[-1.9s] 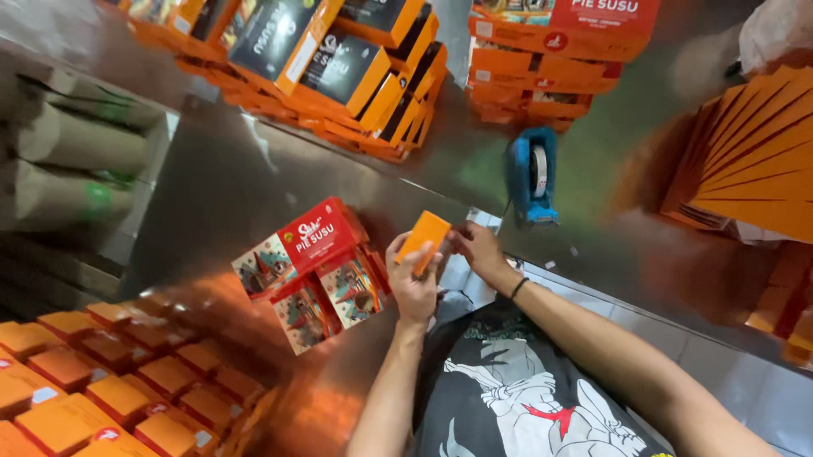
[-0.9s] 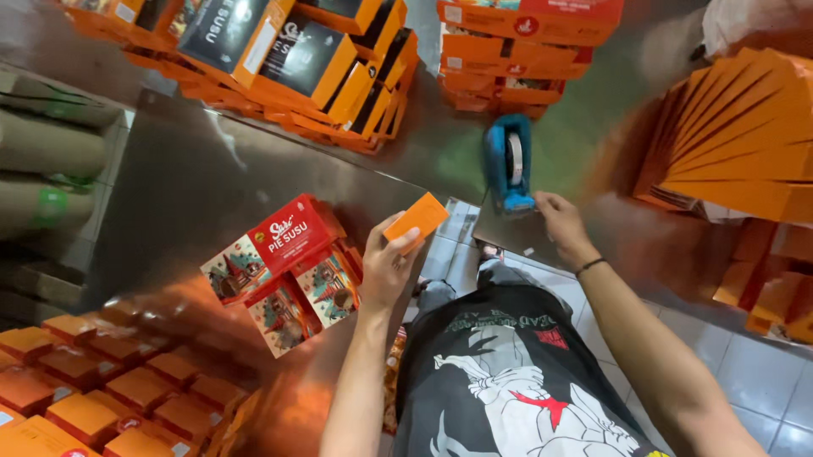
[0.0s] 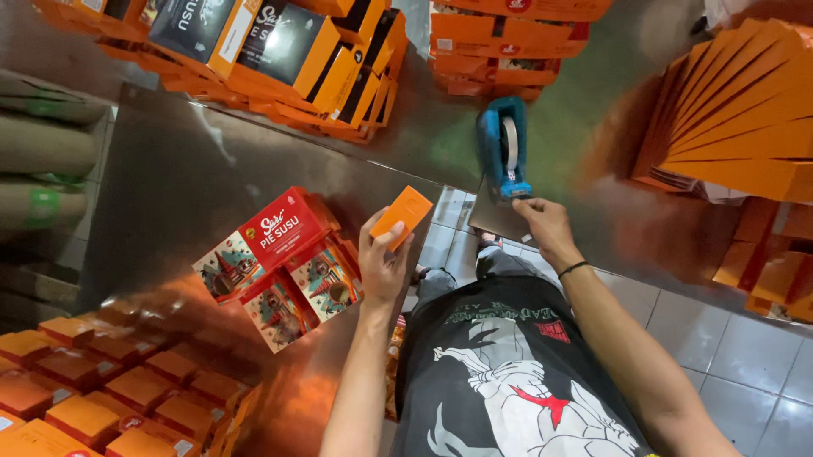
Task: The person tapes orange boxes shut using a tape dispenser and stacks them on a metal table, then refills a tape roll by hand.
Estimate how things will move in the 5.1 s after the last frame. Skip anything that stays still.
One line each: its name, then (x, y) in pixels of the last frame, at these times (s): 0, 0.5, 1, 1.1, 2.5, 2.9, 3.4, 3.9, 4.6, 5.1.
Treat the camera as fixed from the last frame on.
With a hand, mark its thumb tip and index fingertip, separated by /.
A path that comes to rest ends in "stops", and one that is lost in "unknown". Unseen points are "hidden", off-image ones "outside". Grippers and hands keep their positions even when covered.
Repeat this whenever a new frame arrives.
red and orange Pie Susu box: (401, 218) (400, 219) (407, 220) (409, 223) (302, 302) (297, 294) stops
red and orange Pie Susu box: (520, 8) (520, 8) (520, 8) (520, 8) (520, 8) (520, 8) outside (477, 180) (425, 221) (420, 216)
left hand: (412, 241)/(405, 227) (412, 241)/(404, 228) (416, 258)/(415, 249) (416, 263)/(416, 261) (244, 362)/(241, 347) (245, 341)/(246, 332) (224, 371)/(240, 361) (458, 229)/(475, 186) (429, 244)/(425, 243) (426, 240)/(422, 232)
right hand: (516, 210)/(520, 213) (520, 209)/(529, 212) (456, 260)/(447, 230) (428, 258)/(448, 238) (348, 274)/(355, 262) (341, 274)/(348, 271) (527, 32)/outside (513, 219)/(485, 159) (515, 183)/(519, 181) (517, 204)/(522, 206)

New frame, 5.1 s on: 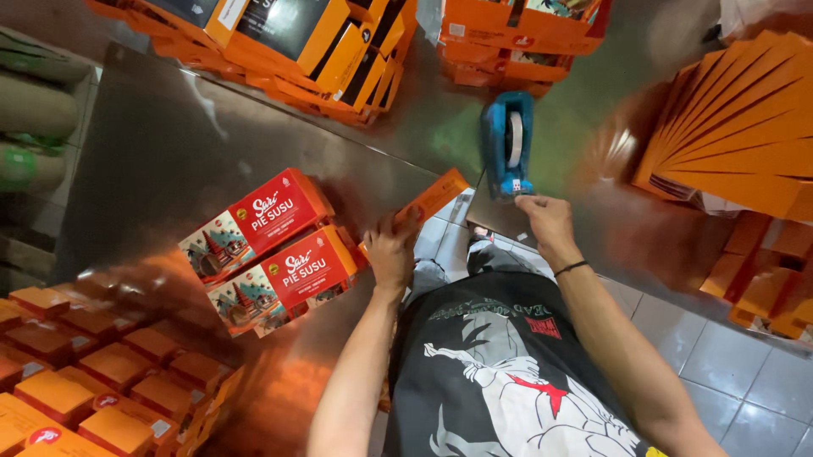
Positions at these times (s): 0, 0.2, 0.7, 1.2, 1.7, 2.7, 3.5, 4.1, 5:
left hand: (420, 234)/(417, 226) (421, 234)/(416, 227) (422, 236)/(412, 220) (416, 242)/(406, 237) (412, 242)/(408, 245) (425, 236)/(415, 222) stops
right hand: (514, 204)/(518, 206) (517, 206)/(520, 208) (524, 207)/(529, 208) (428, 244)/(434, 240) (418, 222)/(437, 229) (516, 183)/(524, 179) (522, 180)/(526, 178) (513, 188)/(516, 191) (522, 218)/(527, 210)

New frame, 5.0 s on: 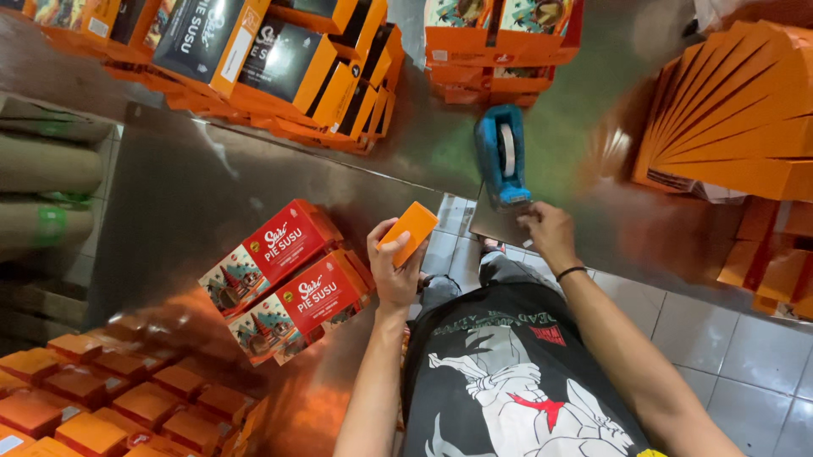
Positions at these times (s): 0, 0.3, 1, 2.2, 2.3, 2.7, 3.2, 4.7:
red and orange Pie Susu box: (408, 234) (408, 232) (409, 231) (401, 226) (405, 221) (435, 216) (406, 223) (390, 278)
left hand: (425, 247)/(410, 238) (424, 248)/(410, 239) (428, 248)/(416, 238) (386, 246)/(375, 244) (352, 259)/(340, 256) (447, 248)/(405, 215) (419, 238)/(413, 234) (386, 388)/(389, 390)
right hand: (523, 225)/(528, 216) (546, 221)/(544, 214) (517, 206)/(520, 208) (449, 217)/(457, 218) (464, 211)/(468, 207) (446, 239)/(446, 230) (507, 188)/(512, 190) (422, 219)/(419, 221)

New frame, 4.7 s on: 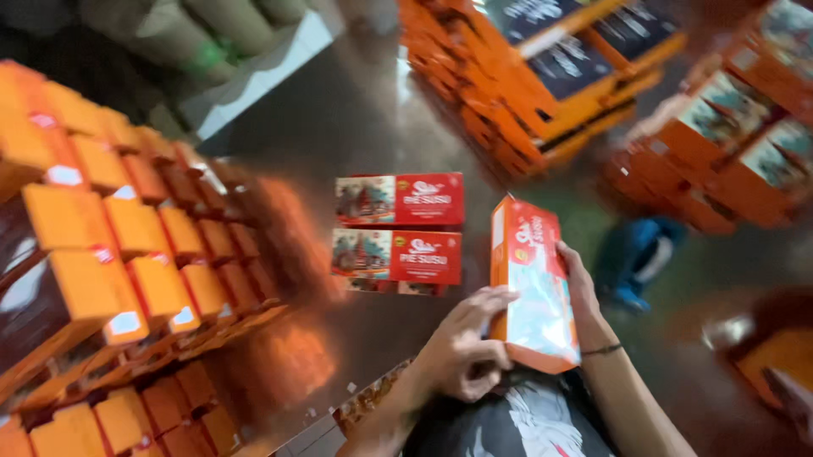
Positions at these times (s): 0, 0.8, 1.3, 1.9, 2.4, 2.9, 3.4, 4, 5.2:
red and orange Pie Susu box: (533, 284) (356, 226) (358, 228) stops
red and orange Pie Susu box: outside outside outside outside outside (791, 104) (567, 302) (557, 254) (546, 249)
left hand: (495, 367)/(500, 370) (389, 289)/(350, 303) (389, 294)/(348, 305) (394, 297)/(367, 304) unknown
right hand: (557, 258)/(549, 258) (398, 283)/(393, 238) (416, 291)/(403, 247) (424, 285)/(404, 250) (717, 109)/outside (773, 168)/(796, 146) (659, 303)/(648, 290) (628, 314)/(626, 319) (544, 264)/(550, 270)

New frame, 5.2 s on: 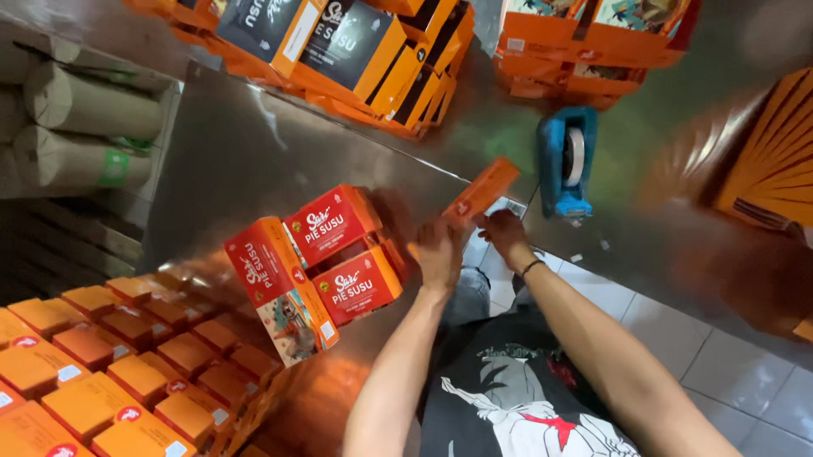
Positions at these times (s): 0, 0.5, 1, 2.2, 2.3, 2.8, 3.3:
red and orange Pie Susu box: (467, 207) (486, 221) (449, 220) (462, 222) (467, 213) (465, 227) (456, 218)
left hand: (463, 231)/(452, 235) (500, 261)/(484, 226) (460, 248)/(452, 238) (420, 256)/(402, 245) (408, 263)/(390, 250) (474, 261)/(462, 245) (461, 249)/(453, 240)
right hand: (473, 222)/(484, 222) (542, 234)/(537, 226) (572, 209)/(574, 215) (502, 221)/(512, 216) (526, 208)/(539, 191) (560, 200)/(560, 204) (575, 226)/(574, 229)

